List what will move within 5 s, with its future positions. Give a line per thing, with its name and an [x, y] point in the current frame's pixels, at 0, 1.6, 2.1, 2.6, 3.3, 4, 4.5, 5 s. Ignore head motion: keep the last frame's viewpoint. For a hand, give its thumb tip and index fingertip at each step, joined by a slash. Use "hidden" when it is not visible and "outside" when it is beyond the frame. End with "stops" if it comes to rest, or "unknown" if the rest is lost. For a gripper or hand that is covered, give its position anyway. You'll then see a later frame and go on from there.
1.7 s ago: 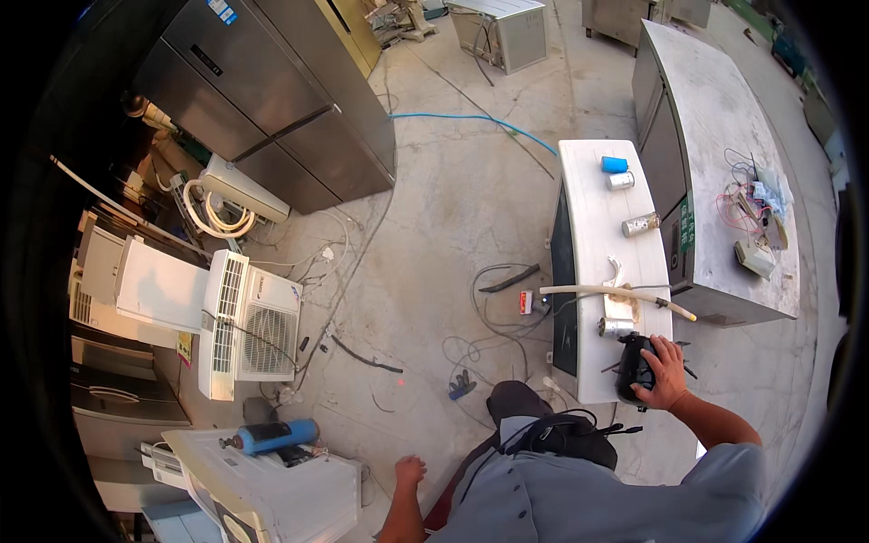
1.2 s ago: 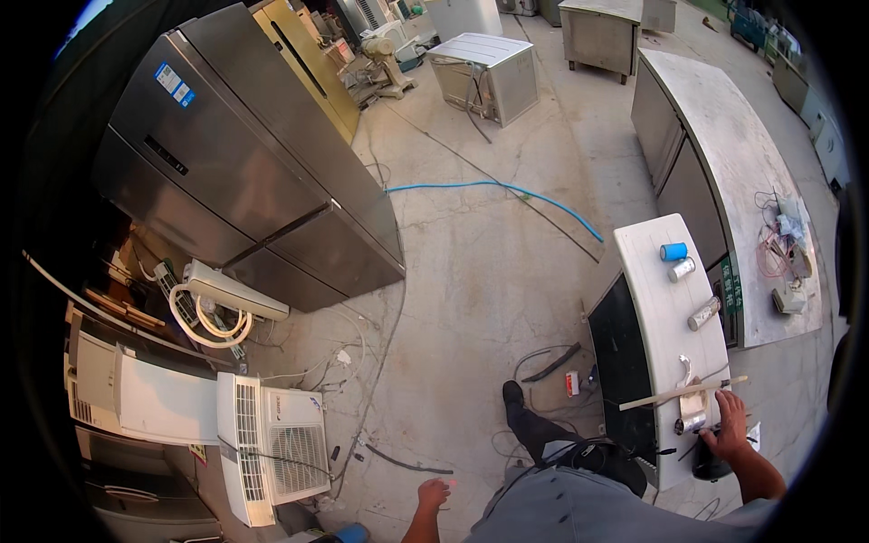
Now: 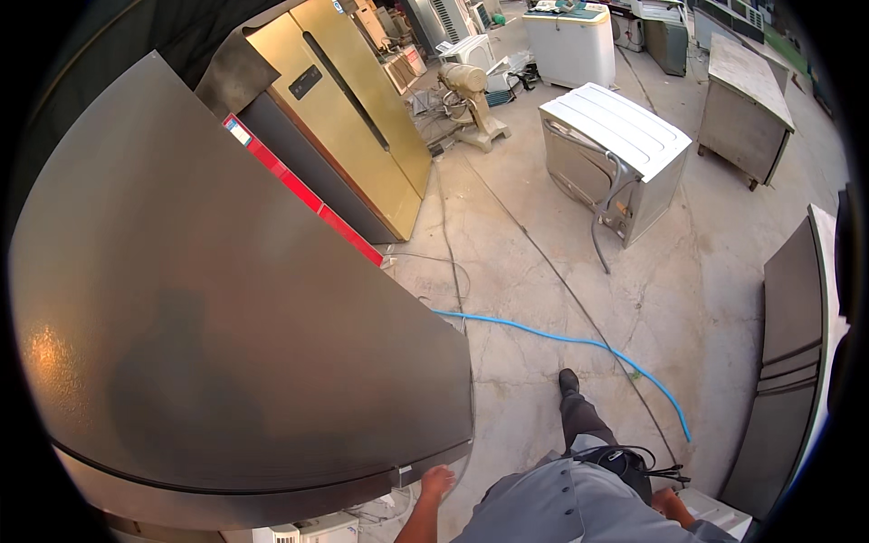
left hand: [445, 466]/[449, 465] [464, 309]/[466, 311] [553, 357]/[554, 357] [572, 358]/[573, 362] [460, 251]/[463, 256] [436, 195]/[440, 197] [457, 138]/[457, 143] [458, 92]/[451, 95]
right hand: [650, 491]/[649, 497] [568, 190]/[569, 196] [533, 180]/[536, 184] [562, 185]/[564, 189] [571, 184]/[575, 186] [564, 141]/[567, 147] [559, 97]/[561, 101] [556, 69]/[561, 72]

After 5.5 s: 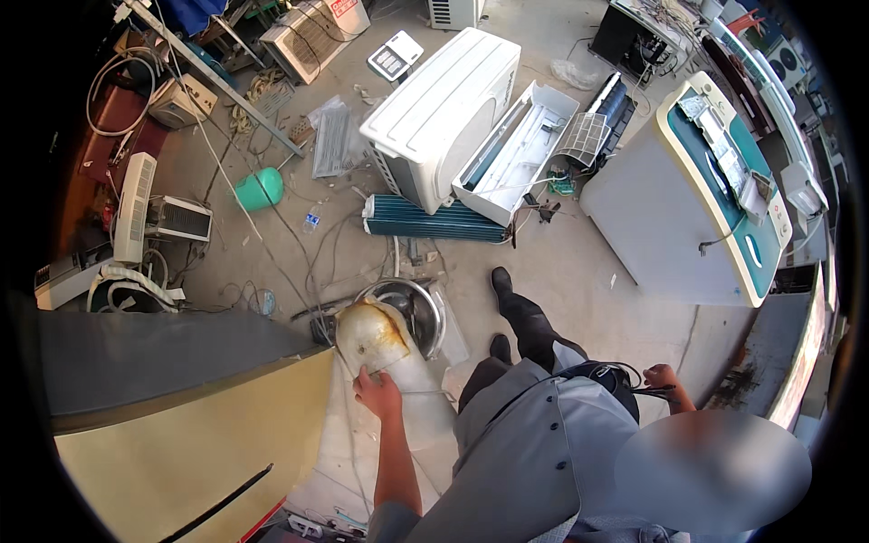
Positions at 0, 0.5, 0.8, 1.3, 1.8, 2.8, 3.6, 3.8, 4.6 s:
left hand: [384, 375]/[363, 368] [377, 385]/[371, 381] [369, 389]/[370, 391] [310, 369]/[320, 376] [257, 268]/[257, 271] [288, 83]/[291, 84] [306, 36]/[308, 42] [318, 19]/[320, 23] outside
right hand: [645, 371]/[645, 375] [572, 189]/[576, 194] [504, 160]/[509, 161] [413, 128]/[438, 115] [389, 146]/[423, 147] [416, 9]/[422, 13] outside outside outside

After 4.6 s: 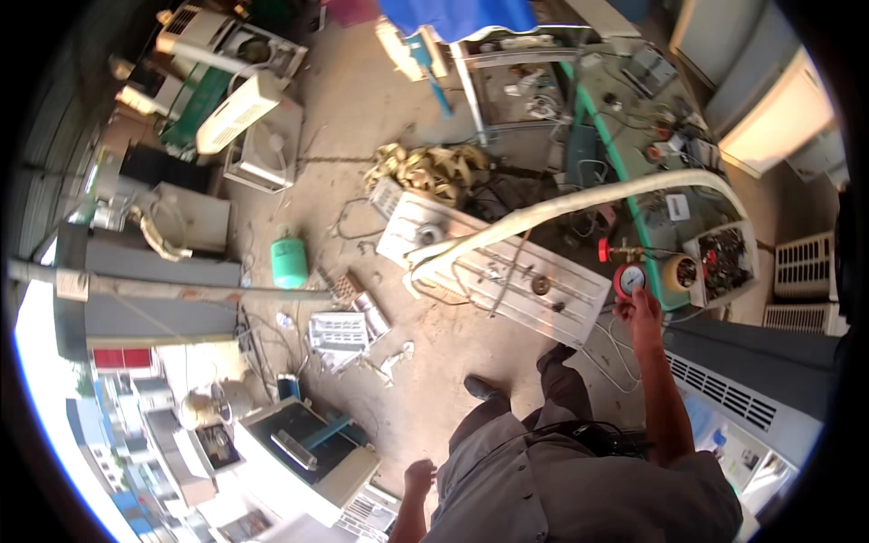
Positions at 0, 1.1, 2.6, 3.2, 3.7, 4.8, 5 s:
red pressure gauge with valve: [629, 278] [338, 507] outside outside outside outside [217, 539]
left hand: [429, 455]/[432, 454] [353, 511]/[354, 507] outside outside outside outside [217, 539]/[218, 540]
right hand: [636, 292]/[626, 297] [352, 505]/[363, 495] outside outside outside outside outside

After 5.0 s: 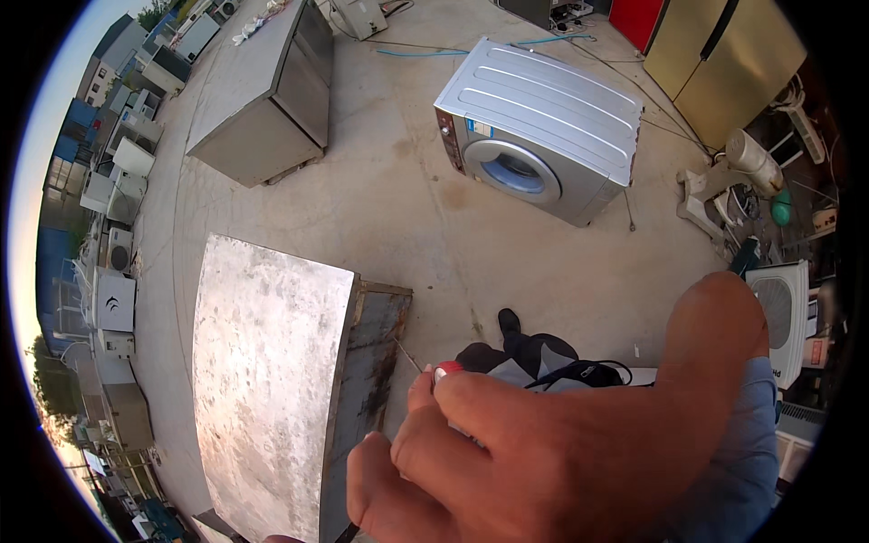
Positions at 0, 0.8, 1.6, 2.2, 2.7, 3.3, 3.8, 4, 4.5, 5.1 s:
red pressure gauge with valve: [447, 371] [313, 183] [217, 204] [171, 229] [170, 193] [170, 171] [177, 121] [181, 104] [192, 64] [205, 32]
left hand: [431, 369]/[443, 375] [297, 188]/[306, 185] [212, 214]/[217, 208] [166, 233]/[170, 232] [174, 231]/[177, 233] [168, 172]/[169, 174] [179, 149]/[181, 153] [179, 139]/[180, 142] [196, 57]/[196, 61] [209, 27]/[209, 29]
right hand: [421, 504]/[345, 511] [517, 130]/[525, 126] [243, 119]/[245, 117] [201, 131]/[207, 127] [197, 129]/[202, 128] [209, 145]/[210, 148] [213, 102]/[216, 105] [213, 67]/[216, 69] [194, 49]/[195, 46] [213, 25]/[214, 25]

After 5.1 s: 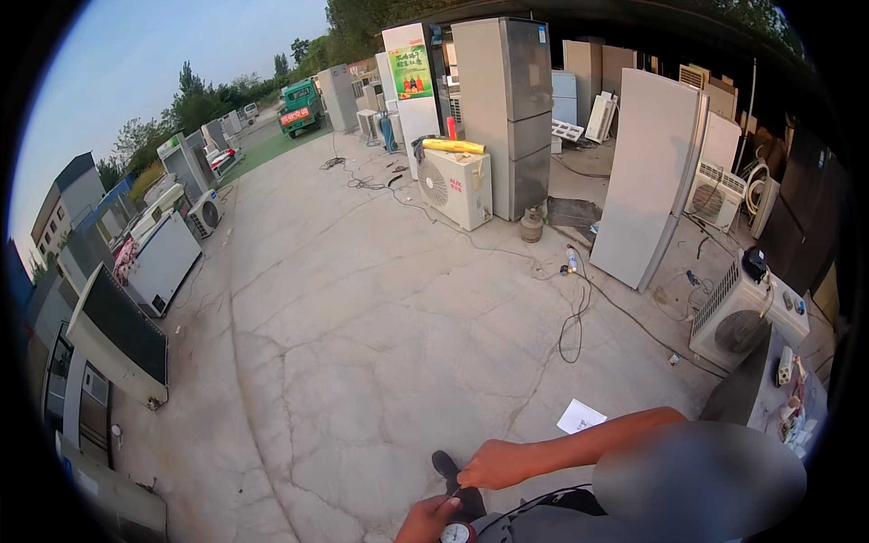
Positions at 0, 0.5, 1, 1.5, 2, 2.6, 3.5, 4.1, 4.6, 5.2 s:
red pressure gauge with valve: [456, 533] [368, 328] [335, 221] [333, 177] [332, 152] [338, 135] [360, 120] [384, 136] [392, 138] [402, 142]
left hand: [454, 500]/[464, 507] [372, 299]/[371, 310] [342, 207]/[347, 217] [333, 171]/[338, 176] [335, 148]/[338, 151] [336, 134]/[338, 135] [360, 118]/[362, 120] [390, 136]/[391, 137] [405, 146]/[405, 147] [407, 140]/[408, 141]
right hand: [476, 481]/[480, 477] [385, 280]/[393, 275] [348, 193]/[349, 193] [335, 160]/[336, 163] [336, 141]/[338, 141] [339, 130]/[340, 131] [388, 143]/[389, 145] [387, 151]/[388, 152] [395, 172]/[395, 175] [399, 172]/[398, 176]

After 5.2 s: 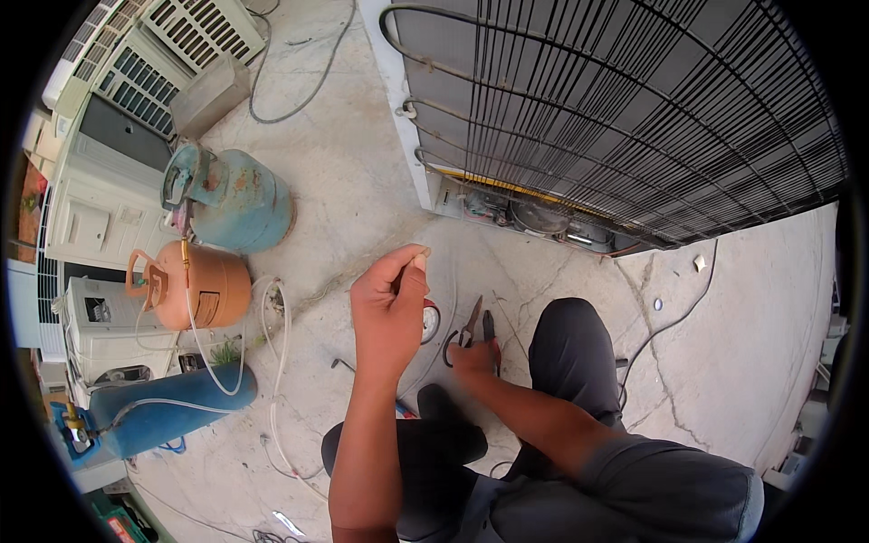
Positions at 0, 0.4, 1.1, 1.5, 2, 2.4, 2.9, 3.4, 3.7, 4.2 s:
red pressure gauge with valve: [428, 322] [398, 329] [432, 358] [429, 341] [346, 351] [432, 434] [395, 327] [421, 345] [426, 336] [435, 340]
black-handled metal scissors: [466, 334] [467, 284] [435, 300] [442, 300] [490, 367] [506, 385] [481, 328] [529, 347] stops
red-handled pliers: [490, 337] [490, 337] [490, 337] [490, 337] [490, 337] [490, 337] [490, 337] [485, 335] [488, 321] [458, 277]
left hand: [424, 260]/[429, 251] [381, 272]/[383, 272] [398, 280]/[394, 273] [402, 266]/[401, 266] [407, 270]/[404, 273] [421, 327]/[415, 325] [383, 258]/[384, 266] [398, 265]/[394, 267] [420, 252]/[416, 253] [418, 254]/[417, 255]
right hand: [452, 347]/[468, 347] [447, 302]/[455, 281] [448, 305]/[451, 256] [446, 306]/[455, 266] [448, 329]/[460, 302] [481, 266]/[472, 246] [472, 313]/[480, 310] [476, 364]/[499, 345] [483, 336]/[486, 340] [461, 302]/[465, 277]

